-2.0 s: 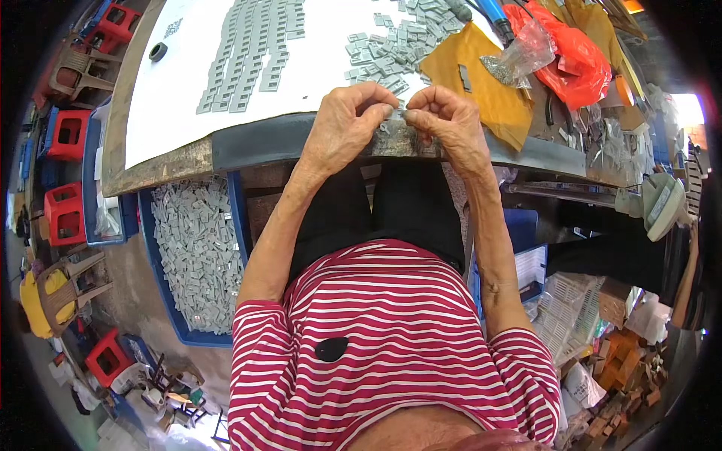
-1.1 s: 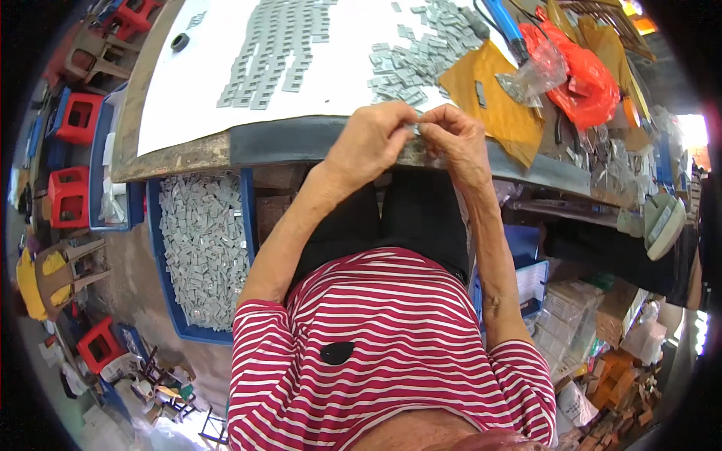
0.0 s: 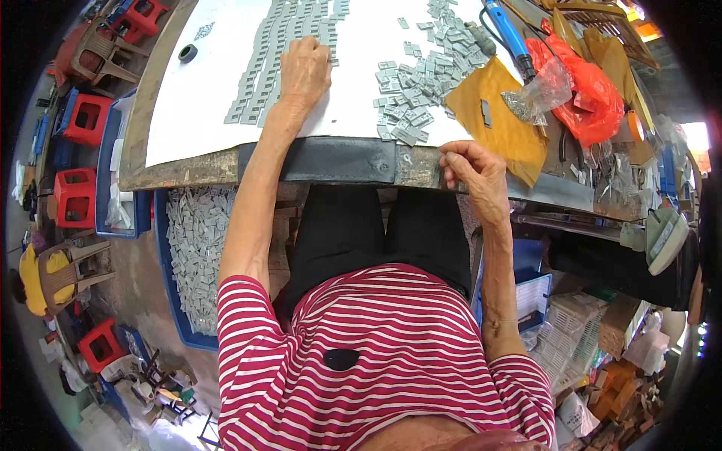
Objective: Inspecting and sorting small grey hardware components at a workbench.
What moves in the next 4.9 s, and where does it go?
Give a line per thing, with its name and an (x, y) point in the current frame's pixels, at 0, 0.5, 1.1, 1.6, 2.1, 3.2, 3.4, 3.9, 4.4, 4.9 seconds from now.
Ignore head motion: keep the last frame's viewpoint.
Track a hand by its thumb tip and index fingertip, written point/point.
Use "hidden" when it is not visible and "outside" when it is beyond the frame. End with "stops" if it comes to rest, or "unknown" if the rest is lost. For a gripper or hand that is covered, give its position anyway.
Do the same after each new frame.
small grey plastic plate: hidden hidden (393, 64) (382, 114) (401, 137) (414, 144) (406, 145) (408, 148) (416, 153) (418, 156)
left hand: (327, 64)/(327, 59) (381, 65)/(374, 60) (385, 70)/(388, 58) (384, 116)/(397, 95) (402, 135)/(402, 120) (413, 143)/(411, 134) (409, 144)/(410, 131) (408, 146)/(410, 139) (416, 154)/(414, 145) (416, 159)/(414, 149)
right hand: (450, 155)/(442, 150) (474, 151)/(465, 146) (491, 99)/(489, 96) (487, 103)/(487, 99) (488, 98)/(489, 97) (472, 128)/(466, 133) (444, 146)/(441, 150) (428, 149)/(428, 149) stops

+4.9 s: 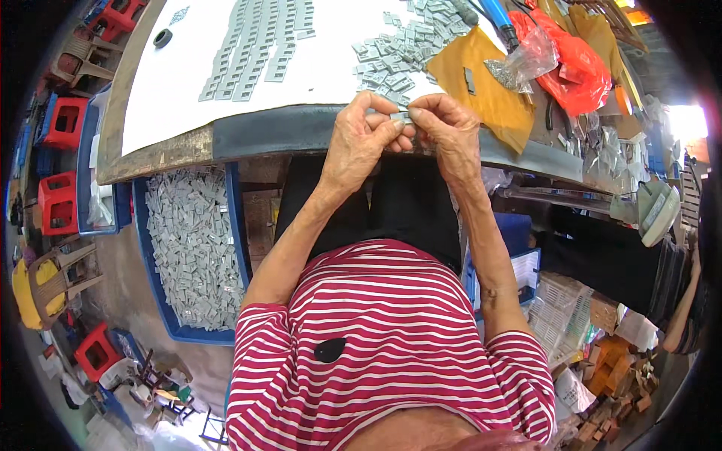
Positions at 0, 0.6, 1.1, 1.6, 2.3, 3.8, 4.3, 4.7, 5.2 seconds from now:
small grey plastic plate: (400, 117) (400, 101) (342, 31) (328, 27) hidden (328, 25) stops
small grey plastic plate: hidden hidden hidden hidden hidden (388, 79) (401, 107) (402, 113) (409, 125)
left hand: (398, 122)/(396, 113) (396, 109)/(393, 95) (339, 34)/(332, 28) (320, 31)/(317, 25) (342, 48)/(353, 38) (381, 78)/(383, 75) (393, 106)/(396, 99) (387, 111)/(393, 105) (386, 126)/(401, 122)
right hand: (415, 111)/(414, 109) (411, 93)/(410, 95) (433, 77)/(426, 73) (486, 66)/(483, 63) (475, 72)/(474, 69) (438, 89)/(432, 84) (418, 109)/(414, 102) (417, 113)/(412, 106) (417, 124)/(414, 116)

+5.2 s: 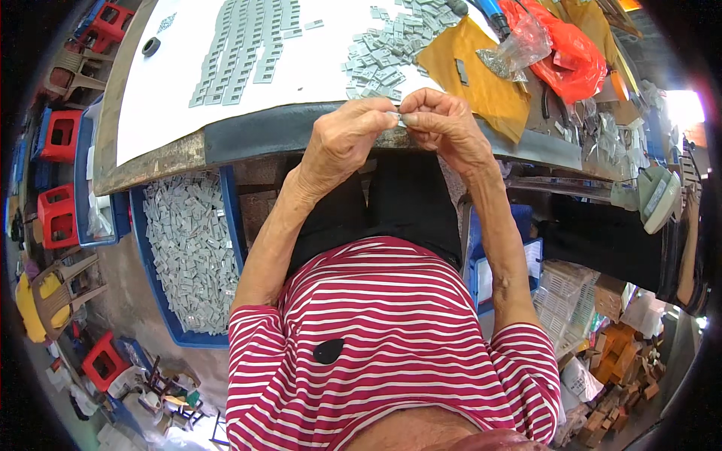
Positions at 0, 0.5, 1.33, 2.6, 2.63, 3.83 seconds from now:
small grey plastic plate: (400, 120) (403, 128) (355, 72) hidden hidden (314, 32)
left hand: (377, 122)/(392, 117) (386, 131)/(396, 126) (353, 76)/(349, 66) (334, 49)/(335, 42) (337, 48)/(338, 41) (347, 64)/(341, 62)
right hand: (409, 118)/(406, 111) (410, 123)/(406, 117) (398, 73)/(393, 70) (467, 62)/(467, 61) (468, 62)/(467, 61) (436, 79)/(432, 83)

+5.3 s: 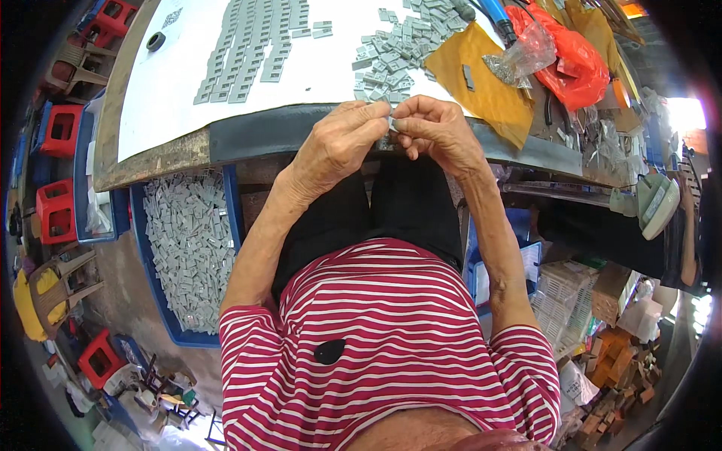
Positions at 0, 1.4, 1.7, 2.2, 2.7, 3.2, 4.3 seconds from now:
small grey plastic plate: (391, 123) (323, 43) stops
small grey plastic plate: hidden hidden hidden hidden (360, 63) (382, 67) (406, 112)
left hand: (377, 130)/(380, 126) (318, 46)/(314, 39) (314, 46)/(311, 41) (331, 52)/(332, 44) (351, 65)/(345, 61) (375, 77)/(373, 73) (390, 130)/(390, 124)
right hand: (400, 120)/(398, 118) (480, 77)/(471, 75) (485, 69)/(480, 64) (474, 68)/(474, 66) (471, 69)/(472, 64) (452, 79)/(448, 84) (414, 113)/(412, 110)

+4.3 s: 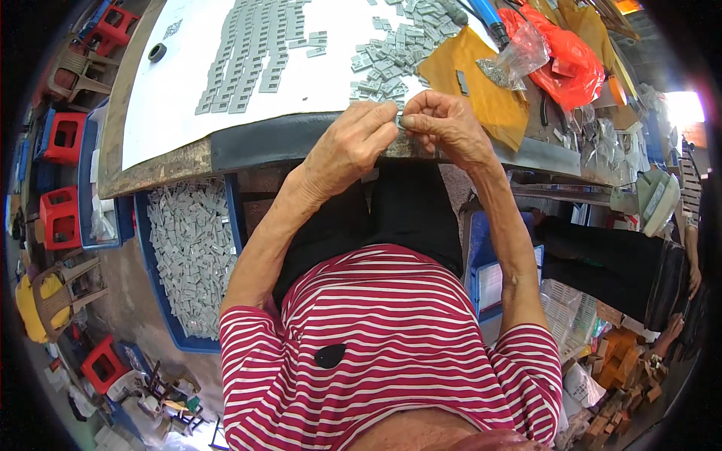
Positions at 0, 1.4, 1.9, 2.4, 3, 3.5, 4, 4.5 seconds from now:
small grey plastic plate: (399, 120) (323, 67) (314, 58) hidden hidden hidden (311, 56) (311, 56)
small grey plastic plate: hidden hidden hidden hidden hidden hidden (390, 104) (400, 122)
left hand: (384, 138)/(384, 132) (324, 72)/(319, 69) (309, 63)/(306, 61) (311, 62)/(310, 58) (351, 64)/(350, 60) (354, 69)/(349, 64) (382, 103)/(381, 96) (384, 130)/(387, 124)
right hand: (407, 119)/(406, 117) (431, 91)/(421, 91) (476, 83)/(468, 82) (469, 72)/(468, 69) (466, 75)/(467, 72) (472, 73)/(473, 72) (441, 96)/(436, 101) (411, 119)/(412, 128)

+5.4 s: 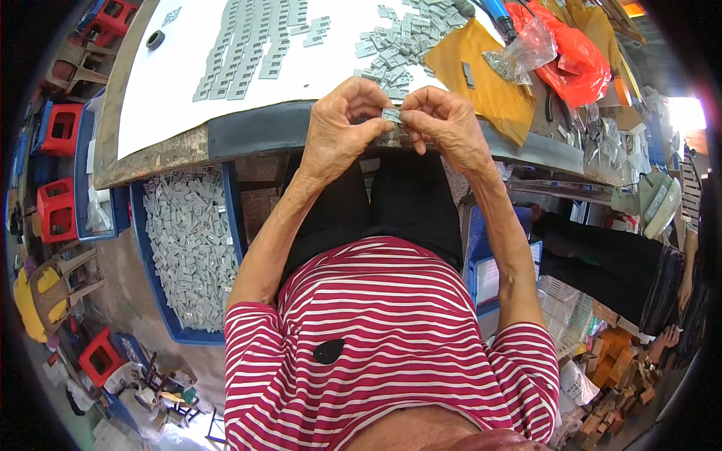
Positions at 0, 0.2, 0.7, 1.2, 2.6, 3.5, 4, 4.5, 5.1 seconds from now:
small grey plastic plate: (391, 115) (394, 113) (388, 107) hidden (396, 131) (400, 133) (385, 103) (325, 59) (314, 54)
left hand: (390, 124)/(384, 101) (393, 125)/(386, 98) (395, 119)/(391, 96) (399, 119)/(394, 99) (385, 123)/(391, 119) (393, 129)/(397, 123) (374, 111)/(376, 98) (319, 64)/(314, 55) (308, 59)/(307, 52)
right hand: (406, 116)/(403, 112) (407, 111)/(404, 108) (404, 110)/(399, 105) (407, 111)/(403, 107) (408, 130)/(406, 127) (407, 128)/(404, 129) (407, 97)/(396, 100) (449, 91)/(436, 91) (493, 81)/(483, 80)

